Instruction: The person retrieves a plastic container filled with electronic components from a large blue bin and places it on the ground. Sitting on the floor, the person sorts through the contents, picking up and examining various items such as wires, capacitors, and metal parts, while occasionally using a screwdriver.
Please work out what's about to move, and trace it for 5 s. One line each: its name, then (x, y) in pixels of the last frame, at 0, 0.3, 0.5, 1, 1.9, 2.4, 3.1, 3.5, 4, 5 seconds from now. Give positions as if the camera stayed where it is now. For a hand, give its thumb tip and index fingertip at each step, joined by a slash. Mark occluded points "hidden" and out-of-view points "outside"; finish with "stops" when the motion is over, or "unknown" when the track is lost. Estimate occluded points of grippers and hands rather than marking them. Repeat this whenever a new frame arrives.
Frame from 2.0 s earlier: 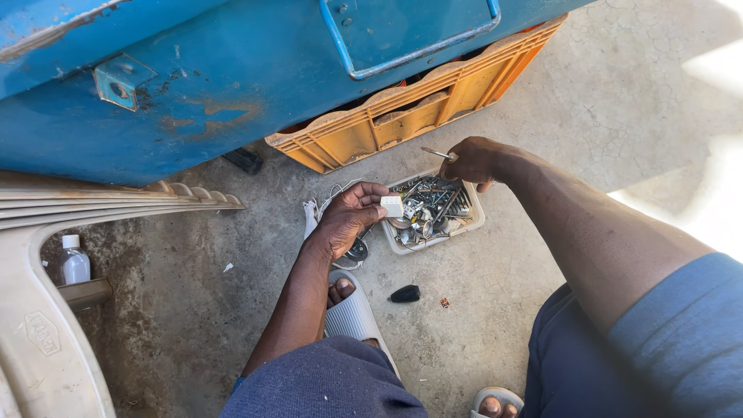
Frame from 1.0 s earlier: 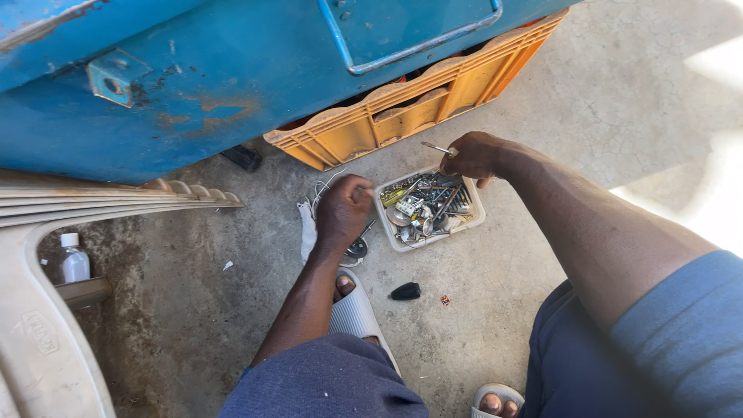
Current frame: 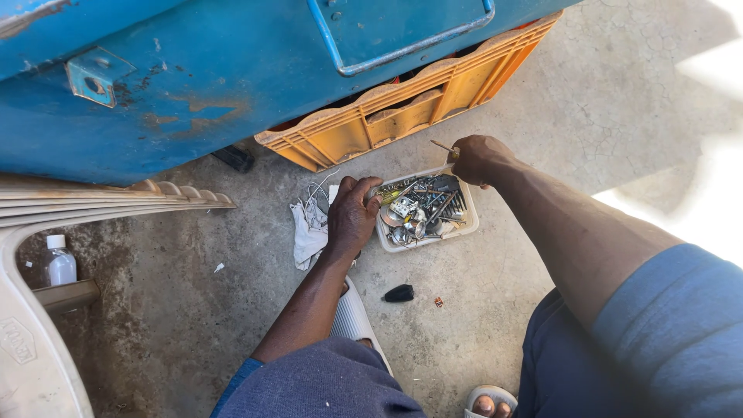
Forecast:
clear plastic parts container: (426, 209) (424, 210) (424, 208) (427, 204) (422, 210) (423, 209) (423, 209) (423, 209) (423, 209) (452, 211)
amber-handled screwdriver: (450, 150) (453, 152) (464, 153) (461, 151) (483, 146) (473, 153) (454, 181) (468, 165) (474, 162) (504, 157)
small green circuit board: hidden hidden hidden hidden (380, 204) (377, 195) (377, 215) (371, 217) (419, 228) (419, 228)
black clipper comb: (452, 199) (452, 199) (452, 199) (452, 199) (452, 199) (452, 199) (438, 210) (442, 199) (468, 214) (468, 214)
left hand: (378, 198)/(380, 183) (378, 197)/(384, 183) (385, 195)/(387, 187) (381, 202)/(385, 191) (390, 202)/(385, 196) (364, 197)/(365, 193) (378, 224)/(379, 210) (373, 226)/(371, 219) (361, 230)/(368, 219) (337, 241)/(341, 218)
right hand: (456, 167)/(453, 161) (452, 166)/(453, 159) (459, 168)/(457, 160) (451, 166)/(457, 158) (472, 157)/(485, 164) (463, 162)/(467, 166) (445, 209)/(447, 185) (454, 184)/(461, 173) (463, 176)/(461, 170) (488, 170)/(500, 178)

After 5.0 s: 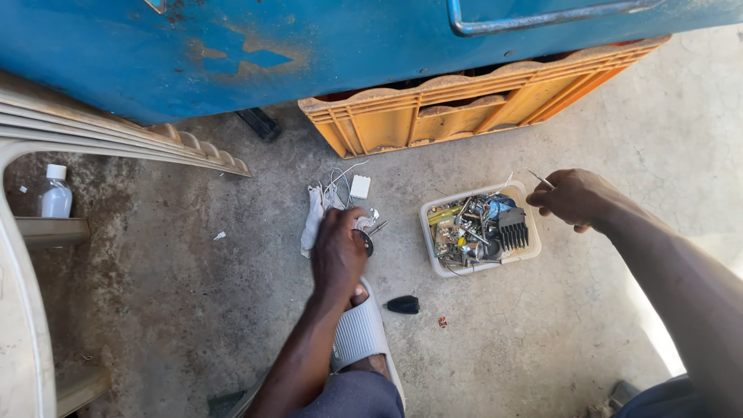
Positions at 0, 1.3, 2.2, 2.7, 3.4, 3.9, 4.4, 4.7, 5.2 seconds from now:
amber-handled screwdriver: (549, 185) (477, 184) (522, 161) (514, 169) (515, 177) (502, 186) (473, 207) (487, 189) (461, 216)
white cloth rag: (313, 221) (350, 254) (233, 219) stops
round sink strainer with bolt: (363, 243) (452, 204) (490, 182) (485, 191) (487, 198) (473, 210) (449, 242) (420, 226) (371, 215)
black tapered plastic cover: (403, 304) (403, 304) (403, 304) (448, 403) hidden hidden hidden hidden hidden
small copper part: (442, 322) (442, 322) (442, 322) (444, 344) (437, 395) stops
thin grey looped wire: (336, 189) (336, 189) (308, 198) (263, 219) stops
left hand: (353, 234)/(362, 211) (339, 194)/(329, 206) (320, 218)/(324, 209) (444, 340)/(462, 339) (390, 227)/(391, 200) (379, 208)/(386, 198) (420, 228)/(422, 206) (397, 213)/(399, 193) (370, 202)/(371, 186)
right hand: (529, 194)/(539, 206) (463, 199)/(461, 194) (503, 181)/(507, 174) (498, 186)/(497, 184) (496, 195)/(504, 190) (483, 207)/(485, 202) (461, 236)/(456, 230) (471, 214)/(463, 205) (455, 228)/(444, 211)

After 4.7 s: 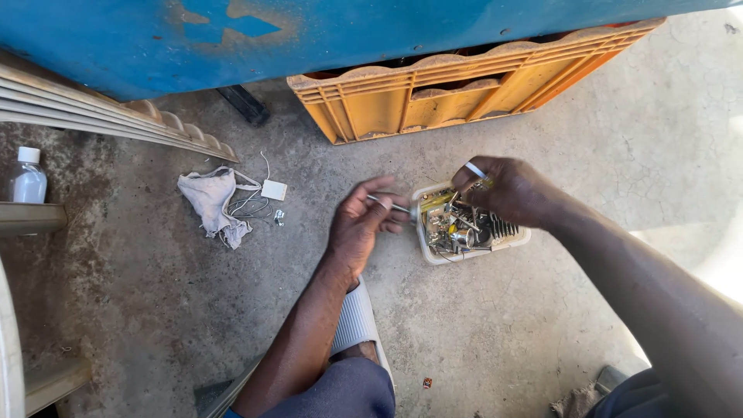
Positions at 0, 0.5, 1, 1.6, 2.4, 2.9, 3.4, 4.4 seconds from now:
amber-handled screwdriver: (481, 175) (454, 203) (493, 170) (492, 171) (477, 181) (482, 182) (440, 217) (495, 168)
round sink strainer with bolt: (413, 212) (363, 202) (355, 196) (349, 194) (340, 192) stops
small green circuit board: (438, 229) (438, 229) (459, 191) (455, 189) (405, 214) (395, 215) (401, 219) (398, 211)
round metal disc with white centre: hidden hidden (436, 223) (436, 223) (436, 223) (436, 223) (447, 215) (472, 197)
left hand: (389, 199)/(392, 180) (363, 189)/(363, 173) (351, 199)/(360, 189) (363, 189)/(372, 168) (401, 224)/(402, 218) (389, 229)/(387, 215) (392, 231)/(394, 228) (404, 220)/(414, 216)
right hand: (464, 201)/(456, 192) (448, 215)/(437, 198) (477, 188)/(478, 187) (471, 190)/(475, 186) (459, 198)/(461, 196) (469, 198)/(465, 195) (433, 233)/(443, 225) (485, 182)/(491, 189)

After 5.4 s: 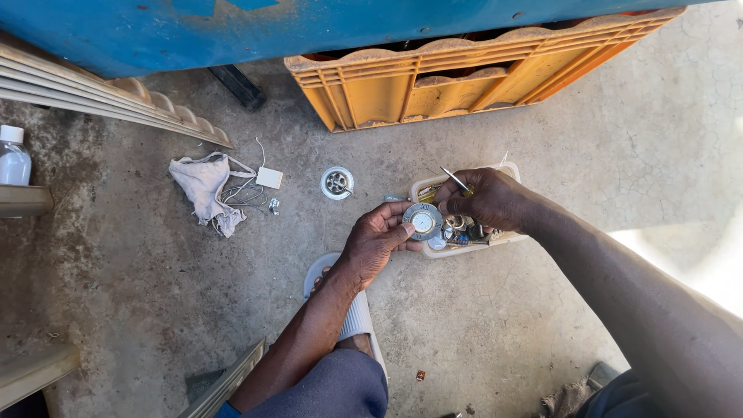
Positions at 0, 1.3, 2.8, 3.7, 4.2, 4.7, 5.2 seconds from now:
clear plastic parts container: (468, 210) (468, 210) (468, 210) (464, 214) (453, 221) stops
amber-handled screwdriver: (464, 187) (459, 176) (508, 170) (516, 164) (517, 171) stops
yellow-handled screwdriver: (428, 194) (428, 194) (438, 190) (472, 178) (503, 168) stops
round metal disc with white centre: (421, 222) (353, 218) (341, 222) stops
small white and yellow motor: (447, 209) (447, 209) (447, 209) (447, 209) (447, 209) (447, 209) (477, 204)
left hand: (413, 225)/(416, 206) (362, 228)/(353, 209) (419, 213)/(413, 212) (415, 225)/(403, 198) (404, 233)/(398, 215) (388, 214)/(389, 203) (407, 217)/(410, 204)
right hand: (442, 211)/(439, 202) (454, 190)/(446, 187) (469, 190)/(449, 186) (512, 184)/(515, 167) (530, 177)/(531, 177) (456, 209)/(438, 193) (483, 218)/(465, 203)

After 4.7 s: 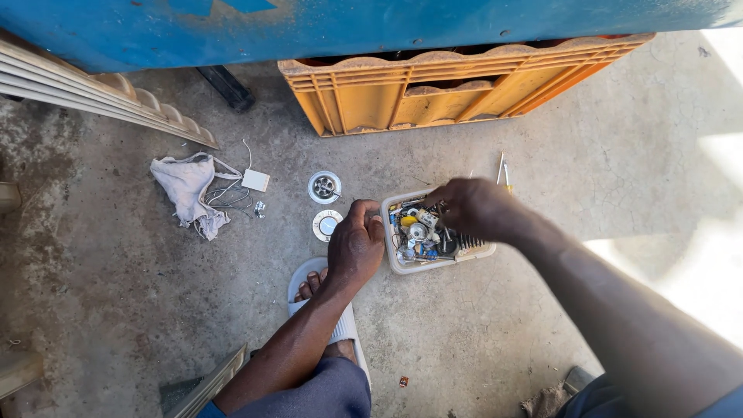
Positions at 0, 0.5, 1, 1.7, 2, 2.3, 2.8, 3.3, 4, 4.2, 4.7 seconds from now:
black clipper comb: (470, 240) (470, 240) (470, 240) (470, 240) (470, 240) (482, 240) (526, 167) (535, 174) (546, 182) stops
blue box capacitor: (464, 206) (464, 206) (464, 206) (464, 206) (464, 206) (464, 206) (464, 206) (464, 206) (456, 213) (457, 217) (532, 234)
small white and yellow motor: (427, 218) (462, 211) (443, 247) stops
left hand: (376, 219)/(377, 209) (394, 222)/(398, 210) (414, 235)/(413, 223) (414, 235)/(411, 226) (414, 234)/(412, 225) (413, 236)/(411, 225) (408, 241)/(411, 221) (411, 238)/(411, 224) (394, 232)/(403, 223) stops
right hand: (442, 216)/(425, 200) (469, 225)/(452, 210) (470, 209)/(458, 198) (463, 214)/(452, 211) (456, 225)/(475, 216) (463, 225)/(468, 214) (547, 167)/(540, 151) (507, 185)/(512, 183) (456, 222)/(460, 210) (450, 228)/(465, 219) (526, 227)/(526, 220)

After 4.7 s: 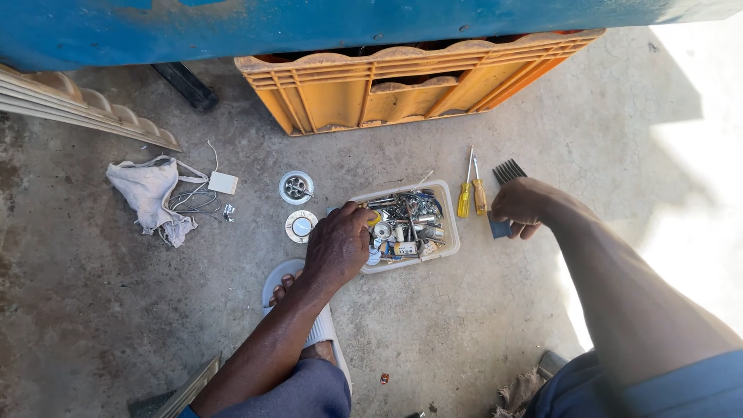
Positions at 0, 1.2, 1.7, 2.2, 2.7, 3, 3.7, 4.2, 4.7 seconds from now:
blue box capacitor: (499, 225) hidden (474, 232) stops
small metal cylinder: (433, 233) hidden (469, 206) (465, 188) (445, 163) stops
bunch of screws and nails: (423, 206) (423, 206) (423, 206) (423, 206) (423, 206) (423, 206) (423, 206) (410, 211) (407, 215)
right hand: (495, 219)/(494, 212) (428, 232)/(429, 211) (459, 186)/(450, 193) (449, 156)/(450, 169) (444, 170)/(439, 152) (464, 171)/(461, 135) (405, 224)/(417, 229) (409, 197)/(422, 202) (415, 218)/(399, 211)

